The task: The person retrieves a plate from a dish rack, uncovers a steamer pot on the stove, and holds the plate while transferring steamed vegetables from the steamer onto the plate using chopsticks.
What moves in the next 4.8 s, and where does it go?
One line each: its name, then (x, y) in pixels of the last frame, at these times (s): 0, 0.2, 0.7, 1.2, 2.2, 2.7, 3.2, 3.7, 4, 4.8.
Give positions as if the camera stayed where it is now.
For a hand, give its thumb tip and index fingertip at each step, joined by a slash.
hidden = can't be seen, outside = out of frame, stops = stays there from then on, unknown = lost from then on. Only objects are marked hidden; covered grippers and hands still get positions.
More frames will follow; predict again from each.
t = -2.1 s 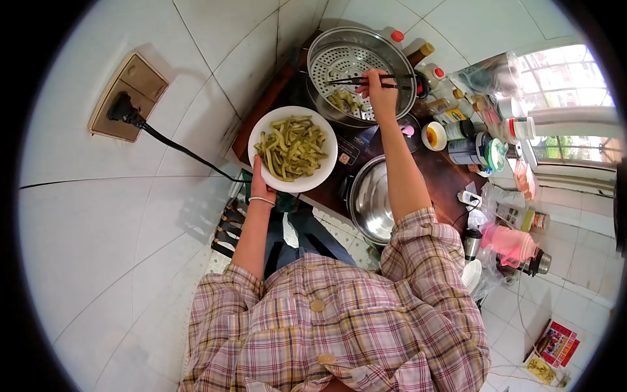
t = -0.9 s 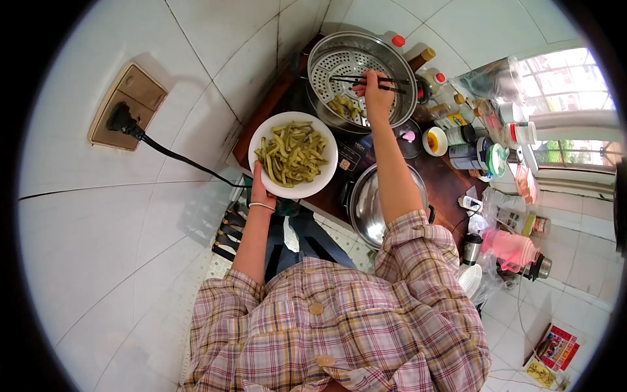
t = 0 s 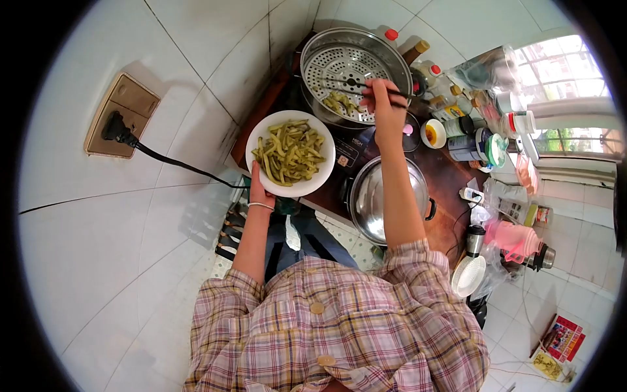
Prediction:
pair of black chopsticks: (366, 91) (356, 85) (360, 86) (377, 106) (384, 118) (370, 101) (381, 107) (387, 111) (374, 109) (401, 122)
clump of green vegetable strips: (340, 102) (340, 102) (340, 102) (338, 100) (328, 93) hidden hidden hidden hidden hidden
right hand: (379, 83)/(367, 85) (355, 77)/(351, 81) (373, 76)/(365, 79) (391, 97)/(380, 99) (404, 112)/(390, 115) (378, 90)/(367, 93) (396, 97)/(383, 100) (395, 101)/(384, 104) (385, 99)/(376, 103) (405, 110)/(395, 114)

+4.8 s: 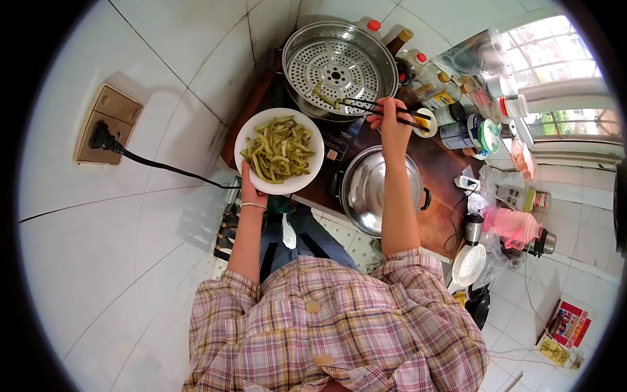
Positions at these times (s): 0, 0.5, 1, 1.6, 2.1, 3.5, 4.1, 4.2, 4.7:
pair of black chopsticks: (386, 111) (382, 112) (363, 108) (381, 109) (392, 111) (387, 88) (377, 116) (364, 94) (352, 86)
right hand: (389, 99)/(379, 103) (390, 103)/(378, 106) (363, 97)/(354, 100) (388, 98)/(375, 102) (397, 100)/(386, 102) (389, 78)/(382, 81) (369, 103)/(359, 107) (362, 85)/(353, 90) (343, 77)/(338, 83)

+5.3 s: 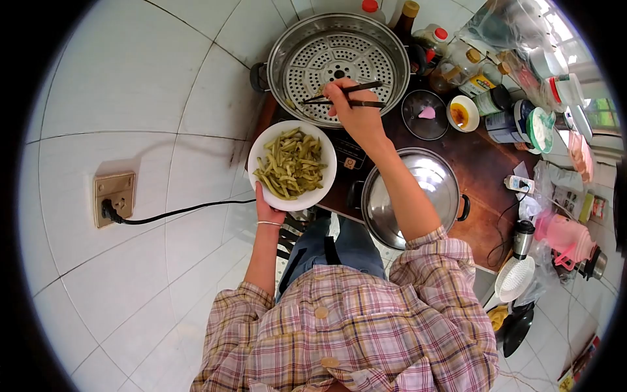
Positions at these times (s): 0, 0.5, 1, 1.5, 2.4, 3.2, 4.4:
pair of black chopsticks: (343, 97) (354, 99) (334, 84) (361, 108) (353, 158) (360, 96) (354, 102)
right hand: (330, 89)/(328, 95) (337, 90)/(330, 95) (323, 74)/(319, 84) (329, 105)/(325, 110) (332, 141)/(330, 140) (342, 93)/(342, 89) (357, 93)/(348, 102)

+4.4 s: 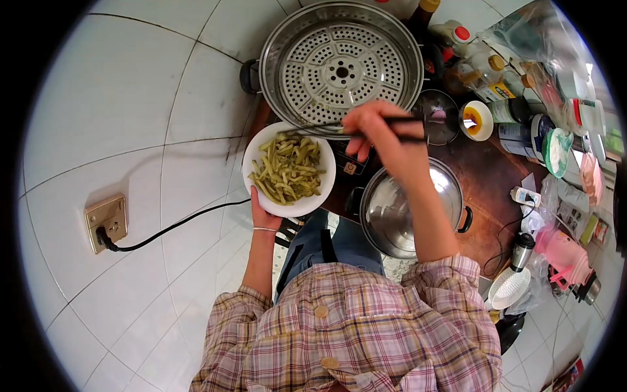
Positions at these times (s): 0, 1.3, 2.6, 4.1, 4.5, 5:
white plate of green vegetables: (289, 170) hidden (290, 169) (480, 246) (501, 232) (496, 203)
pair of black chopsticks: (355, 128) (356, 119) (375, 112) (476, 346) (517, 280) (520, 271)
right hand: (359, 118)/(347, 126) (347, 111)/(340, 112) (361, 103)/(362, 112) (481, 341)/(479, 337) (520, 276)/(518, 273) (524, 267)/(519, 264)

